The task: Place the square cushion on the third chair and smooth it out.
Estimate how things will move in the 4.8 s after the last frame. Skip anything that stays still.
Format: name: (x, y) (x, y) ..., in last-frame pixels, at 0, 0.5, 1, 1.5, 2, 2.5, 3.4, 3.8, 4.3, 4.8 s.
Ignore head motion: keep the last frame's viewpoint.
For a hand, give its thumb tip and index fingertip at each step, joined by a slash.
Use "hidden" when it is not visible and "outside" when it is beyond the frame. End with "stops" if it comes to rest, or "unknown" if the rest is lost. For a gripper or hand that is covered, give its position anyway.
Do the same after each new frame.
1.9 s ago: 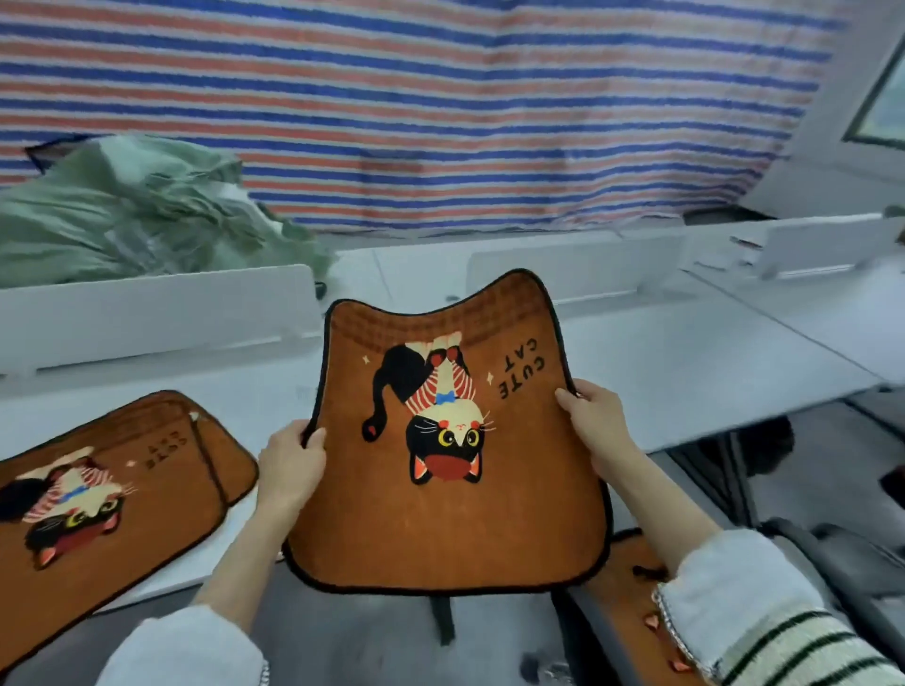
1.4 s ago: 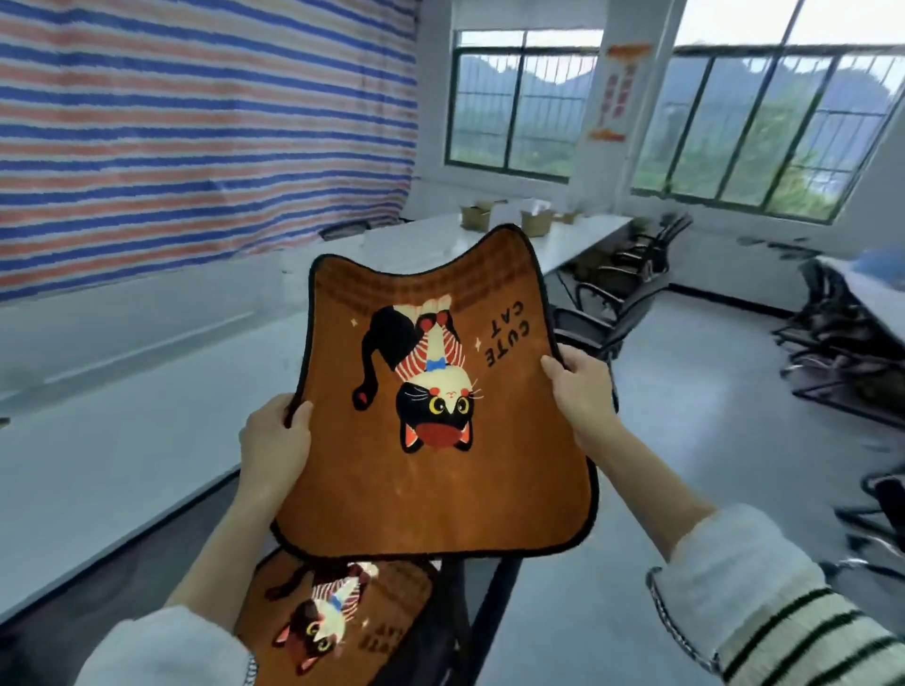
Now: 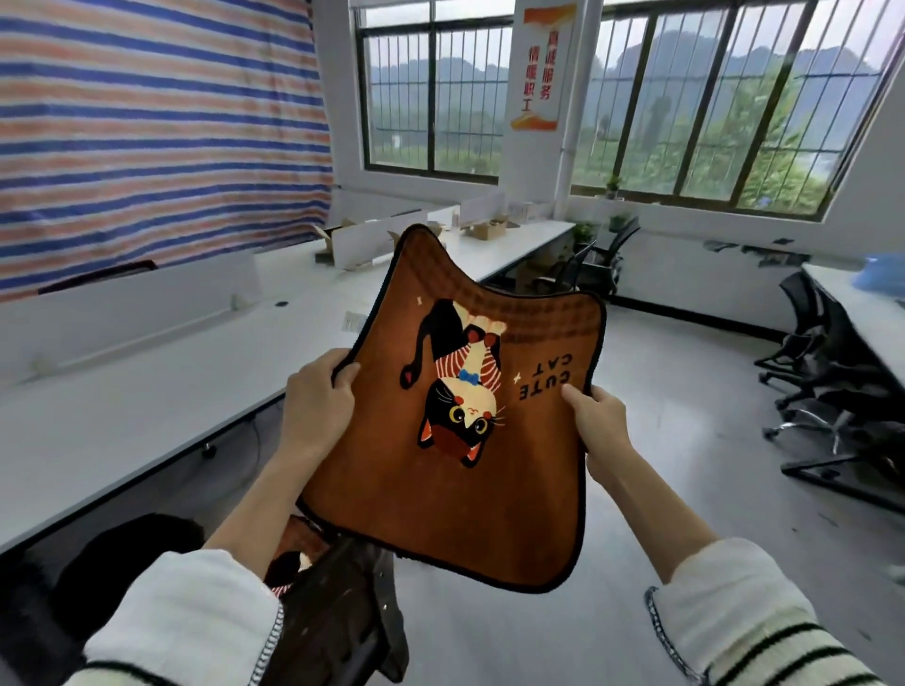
brown square cat cushion: (455, 413) (465, 302) (463, 309) (444, 369) (442, 407) stops
left hand: (355, 359)/(360, 350) (416, 273)/(416, 270) (430, 286)/(431, 287) (415, 352)/(415, 355) (392, 392)/(390, 396) (420, 384)/(417, 376) (452, 390)/(457, 385) (444, 398)/(449, 392) (426, 393)/(430, 386) (422, 403)/(423, 395)
right hand: (563, 385)/(558, 380) (520, 304)/(514, 297) (496, 307)/(492, 306) (472, 365)/(470, 368) (481, 407)/(488, 413) (483, 391)/(492, 387) (460, 392)/(464, 387) (453, 403)/(458, 396) (474, 407)/(483, 402) (470, 416)/(480, 410)

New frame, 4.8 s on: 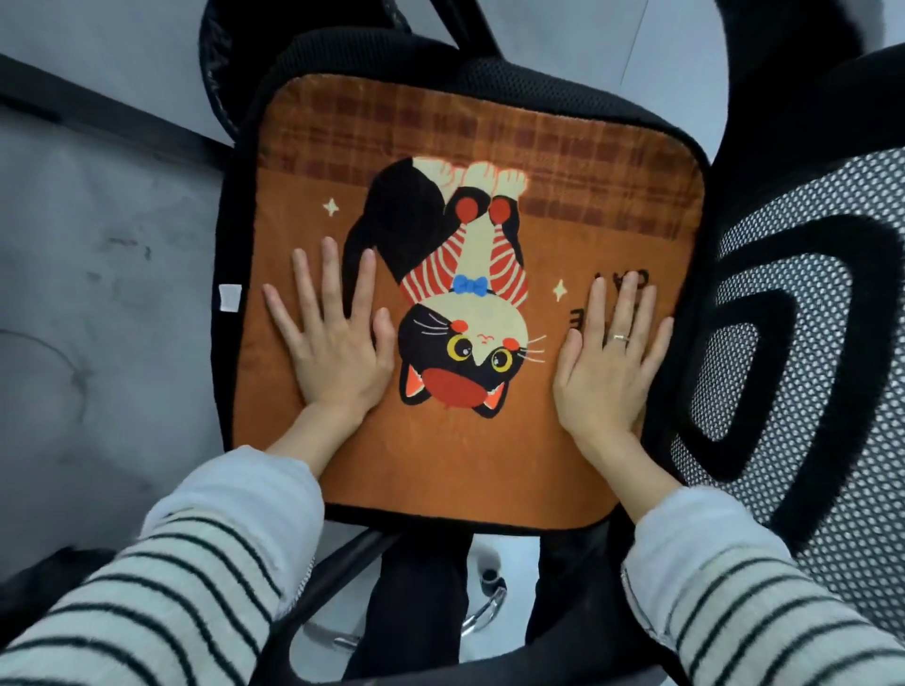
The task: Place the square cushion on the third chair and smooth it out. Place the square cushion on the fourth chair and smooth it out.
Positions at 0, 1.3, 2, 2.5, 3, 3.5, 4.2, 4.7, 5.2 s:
left hand: (376, 313)/(361, 255) (389, 438)/(355, 368) (457, 502)/(434, 430) (430, 499)/(413, 454) outside unknown
right hand: (580, 332)/(612, 282) (526, 461)/(570, 382) (503, 518)/(520, 431) (518, 516)/(504, 435) outside unknown

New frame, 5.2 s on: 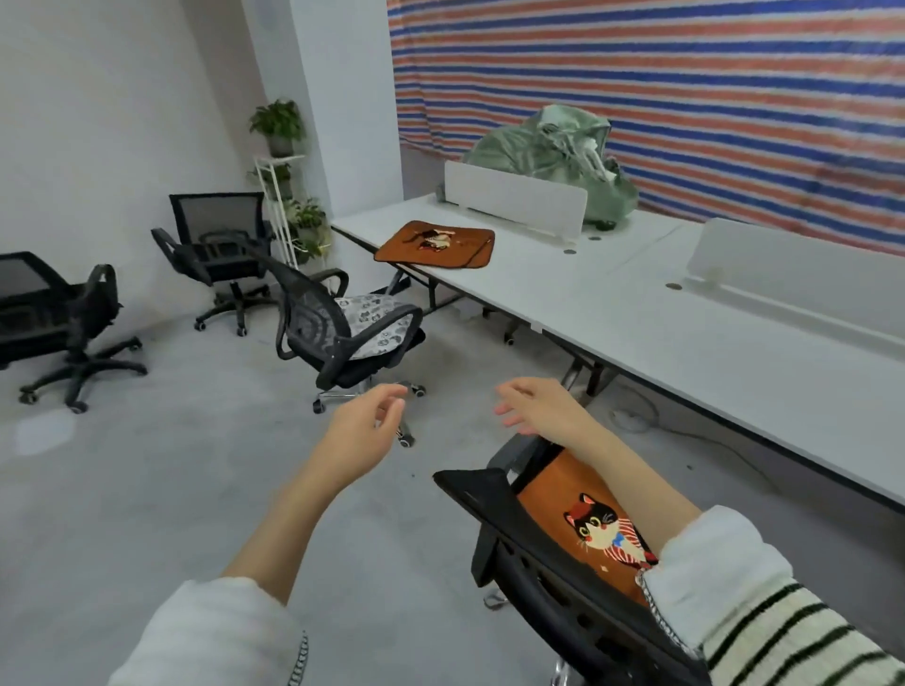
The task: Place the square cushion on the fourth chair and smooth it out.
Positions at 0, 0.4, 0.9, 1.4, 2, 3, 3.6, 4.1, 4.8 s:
brown square cat cushion: (433, 243) (433, 243) (433, 243) (433, 243) (436, 251) (443, 214) (495, 266) (644, 409) hidden
left hand: (401, 400)/(408, 392) (339, 306)/(347, 303) (346, 231)/(354, 232) (388, 217)/(393, 219) (395, 243)/(390, 244) (408, 196)/(410, 199) (478, 224)/(485, 232) (622, 306)/(644, 316) unknown
right hand: (500, 386)/(492, 392) (426, 290)/(426, 297) (405, 228)/(404, 235) (443, 221)/(445, 229) (471, 239)/(478, 246) (479, 201)/(478, 205) (538, 261)/(540, 267) (791, 580)/(751, 516) unknown

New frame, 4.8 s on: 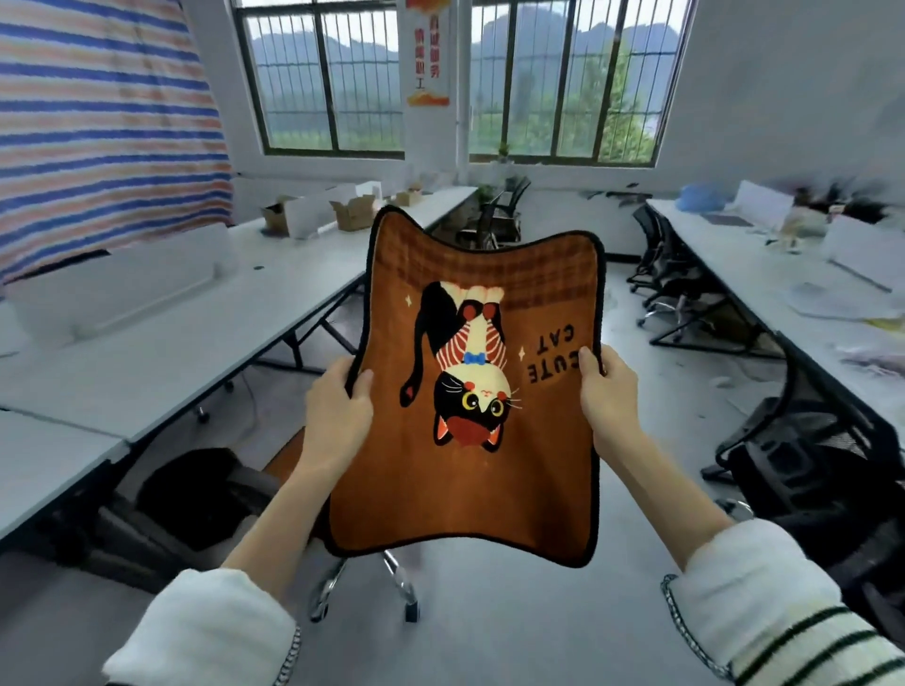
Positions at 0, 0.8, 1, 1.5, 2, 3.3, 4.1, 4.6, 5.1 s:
brown square cat cushion: (474, 392) (535, 241) (539, 230) (541, 211) (490, 207) (457, 232) (460, 263) stops
left hand: (368, 363)/(370, 353) (498, 226)/(494, 227) (508, 214)/(506, 214) (516, 202)/(516, 204) (468, 196)/(465, 197) (445, 226)/(446, 227) (435, 256)/(433, 259) (435, 257)/(433, 259) (448, 255)/(443, 253)
right hand: (587, 347)/(565, 354) (579, 220)/(571, 225) (575, 209)/(568, 213) (563, 193)/(559, 195) (503, 195)/(502, 194) (468, 225)/(468, 229) (481, 260)/(488, 262) (484, 259)/(492, 258) (478, 256)/(485, 255)

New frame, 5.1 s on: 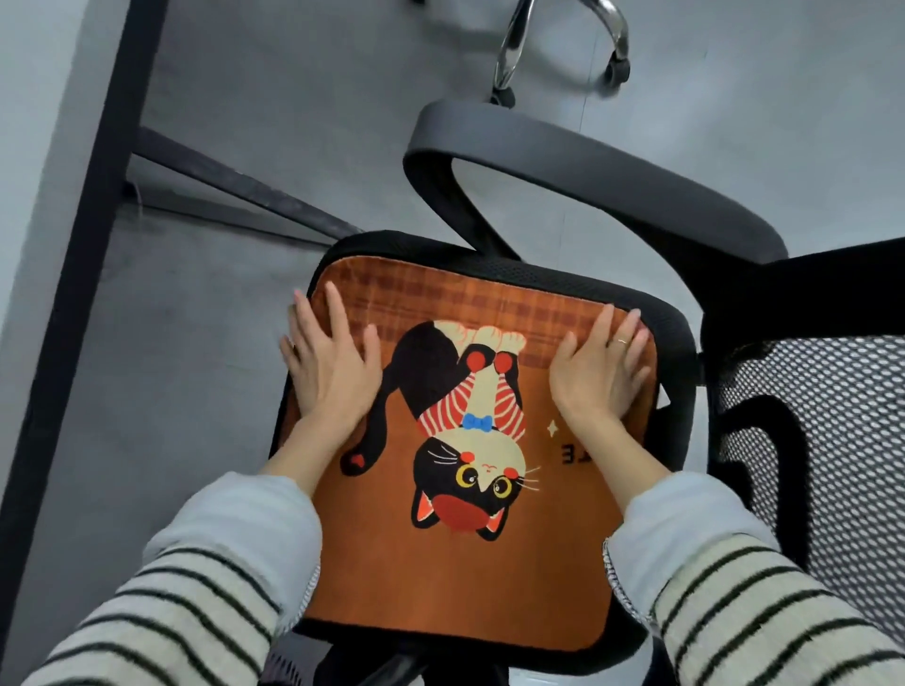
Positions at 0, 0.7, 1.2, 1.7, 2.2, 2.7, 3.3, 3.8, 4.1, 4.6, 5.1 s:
left hand: (369, 328)/(328, 284) (459, 322)/(462, 278) (441, 360)/(446, 316) (380, 363)/(385, 315) (385, 444)/(378, 389) (424, 478)/(431, 426) (356, 504)/(365, 454) (416, 581)/(390, 522) (434, 594)/(398, 524) (354, 652)/(336, 591) unknown
right hand: (576, 332)/(618, 305) (492, 323)/(502, 285) (482, 370)/(493, 332) (573, 393)/(602, 356) (534, 449)/(569, 409) (467, 473)/(484, 423) (533, 503)/(563, 461) (458, 581)/(515, 523) (452, 612)/(494, 531) (468, 623)/(474, 532) unknown

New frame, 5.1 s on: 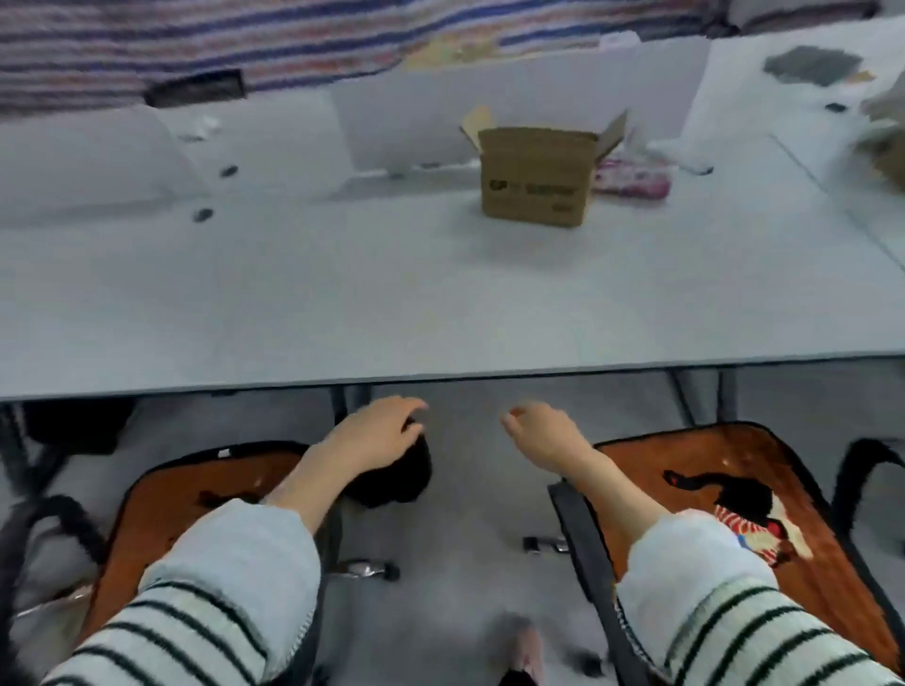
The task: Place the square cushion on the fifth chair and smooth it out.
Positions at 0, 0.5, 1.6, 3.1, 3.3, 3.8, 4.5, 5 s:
left hand: (422, 421)/(428, 399) outside outside outside outside outside outside outside
right hand: (504, 414)/(509, 423) outside outside outside outside outside outside outside

